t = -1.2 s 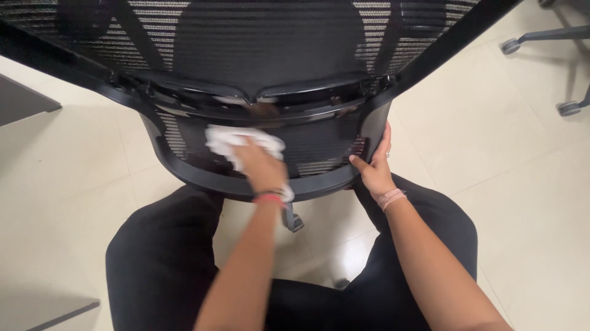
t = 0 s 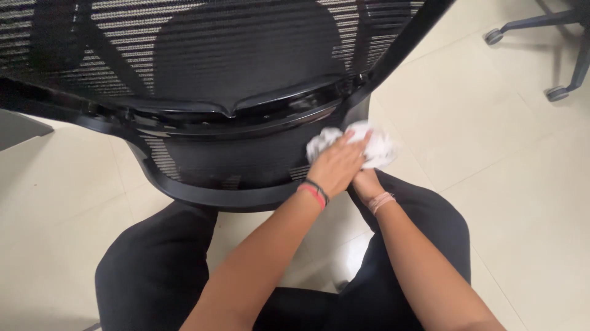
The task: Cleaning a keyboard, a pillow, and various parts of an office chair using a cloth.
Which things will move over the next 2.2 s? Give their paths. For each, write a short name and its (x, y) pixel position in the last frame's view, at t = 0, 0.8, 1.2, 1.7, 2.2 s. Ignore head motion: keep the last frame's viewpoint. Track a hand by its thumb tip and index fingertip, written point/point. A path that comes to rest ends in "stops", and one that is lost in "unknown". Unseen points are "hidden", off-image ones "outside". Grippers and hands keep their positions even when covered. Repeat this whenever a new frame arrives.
white cleaning cloth: (352, 147) (316, 188) (299, 184) (286, 172) (230, 156)
black mesh-back office chair: (240, 103) (239, 109) (250, 110) (239, 116) (242, 111)
left hand: (357, 163)/(358, 153) (321, 206)/(320, 202) (287, 211)/(303, 201) (232, 186)/(240, 176) (177, 176)/(113, 156)
right hand: (344, 162)/(344, 147) (340, 169)/(347, 160) (311, 195)/(326, 174) (301, 176)/(298, 162) (245, 173)/(233, 148)

